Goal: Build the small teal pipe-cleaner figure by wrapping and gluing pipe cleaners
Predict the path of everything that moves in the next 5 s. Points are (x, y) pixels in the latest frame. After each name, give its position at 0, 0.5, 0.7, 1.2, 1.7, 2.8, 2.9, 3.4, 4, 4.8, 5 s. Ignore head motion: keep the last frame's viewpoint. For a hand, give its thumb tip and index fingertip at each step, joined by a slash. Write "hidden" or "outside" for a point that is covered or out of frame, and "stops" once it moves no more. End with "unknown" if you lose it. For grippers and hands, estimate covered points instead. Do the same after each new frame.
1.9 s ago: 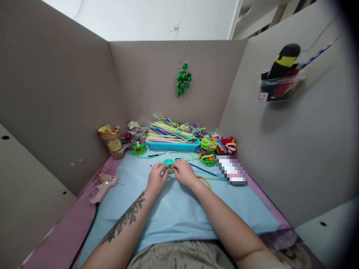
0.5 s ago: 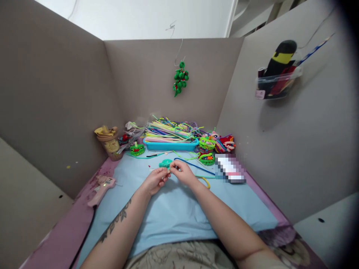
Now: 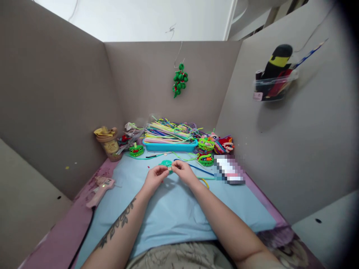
long teal pipe cleaner: hidden hidden hidden hidden hidden hidden hidden (206, 180) (203, 181) (207, 185) (211, 187)
left hand: (170, 171)/(168, 171) (169, 171)/(168, 174) (170, 172)/(168, 175) (169, 171)/(168, 172) (169, 170)/(168, 173) (167, 171)/(168, 171) (167, 171)/(168, 173) (164, 168)/(164, 171) (163, 164)/(163, 168) (168, 162)/(168, 165) (167, 164)/(167, 166)

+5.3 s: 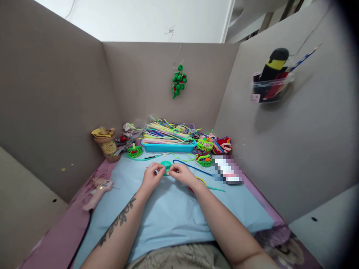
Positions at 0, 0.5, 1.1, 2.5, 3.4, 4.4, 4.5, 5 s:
long teal pipe cleaner: (213, 188) (214, 189) (214, 188) (208, 195) hidden hidden hidden hidden
right hand: (170, 173)/(171, 174) (170, 175)/(171, 177) (169, 174)/(170, 176) (164, 167)/(165, 170) (168, 171)/(171, 174) stops

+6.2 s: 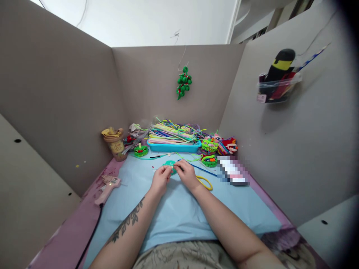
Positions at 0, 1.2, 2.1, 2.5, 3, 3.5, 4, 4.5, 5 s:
small teal pipe-cleaner figure: (172, 168) (172, 168) (175, 169) (174, 180) (174, 169) stops
long teal pipe cleaner: hidden hidden hidden hidden (207, 180) (208, 181) (209, 185) (209, 185) (214, 187)
left hand: (172, 166)/(172, 171) (170, 166)/(171, 168) (166, 165)/(169, 167) (165, 164)/(166, 165) (169, 167)/(170, 165) (173, 171)/(172, 172) (173, 171)/(172, 173) (172, 171)/(172, 175) (175, 174)/(174, 170)
right hand: (175, 166)/(173, 167) (174, 166)/(175, 168) (178, 169)/(176, 171) (180, 186)/(174, 184) (177, 171)/(175, 173) (175, 168)/(176, 171) (175, 169)/(176, 172) (173, 172)/(174, 175) (176, 171)/(177, 174)

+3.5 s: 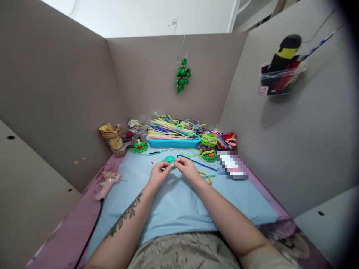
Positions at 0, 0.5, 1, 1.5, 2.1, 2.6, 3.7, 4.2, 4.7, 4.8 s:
small teal pipe-cleaner figure: (173, 165) (172, 165) (171, 168) (173, 167) (173, 168) (174, 168) (164, 162) (163, 160) (159, 160) (158, 160)
red and yellow scissors: (204, 176) (204, 176) (204, 176) (204, 176) (204, 176) (204, 176) (194, 175) (196, 174) (184, 178) (179, 179)
long teal pipe cleaner: (206, 176) (208, 179) (208, 180) (213, 182) (213, 180) (214, 182) (186, 166) (186, 163) (183, 159) (182, 158)
left hand: (172, 166)/(171, 168) (172, 166)/(171, 168) (171, 166)/(171, 170) (174, 169)/(173, 165) (175, 170)/(175, 166) (174, 167)/(175, 174) (165, 161)/(165, 168) (163, 160)/(164, 167) unknown
right hand: (174, 163)/(175, 166) (174, 164)/(175, 167) (172, 168)/(173, 170) (175, 166)/(176, 169) (175, 167)/(175, 170) (175, 167)/(176, 169) (198, 178)/(198, 178) (198, 176)/(200, 173) (179, 181)/(184, 183) (173, 183)/(178, 184)

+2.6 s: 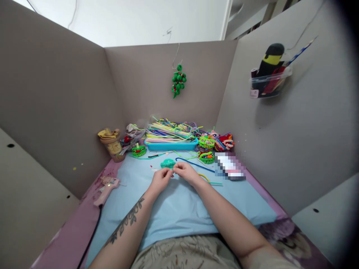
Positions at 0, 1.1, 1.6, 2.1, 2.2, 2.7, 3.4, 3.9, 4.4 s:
small teal pipe-cleaner figure: (172, 171) (163, 165) (162, 163) (157, 163) (157, 163) (161, 164) (163, 165) stops
red and yellow scissors: (203, 179) (192, 177) (194, 176) (182, 180) (177, 182) (174, 178) stops
long teal pipe cleaner: (212, 184) (185, 169) (184, 166) (181, 162) (180, 161) (185, 168) (189, 170) (188, 169) (193, 170)
left hand: (172, 170)/(174, 177) (163, 164)/(164, 171) (162, 163)/(163, 170) unknown
right hand: (173, 169)/(175, 172) (197, 180)/(197, 180) (197, 178)/(198, 175) (177, 184)/(183, 186) (172, 186)/(177, 187) (167, 178)/(171, 181) (169, 176)/(174, 183) stops

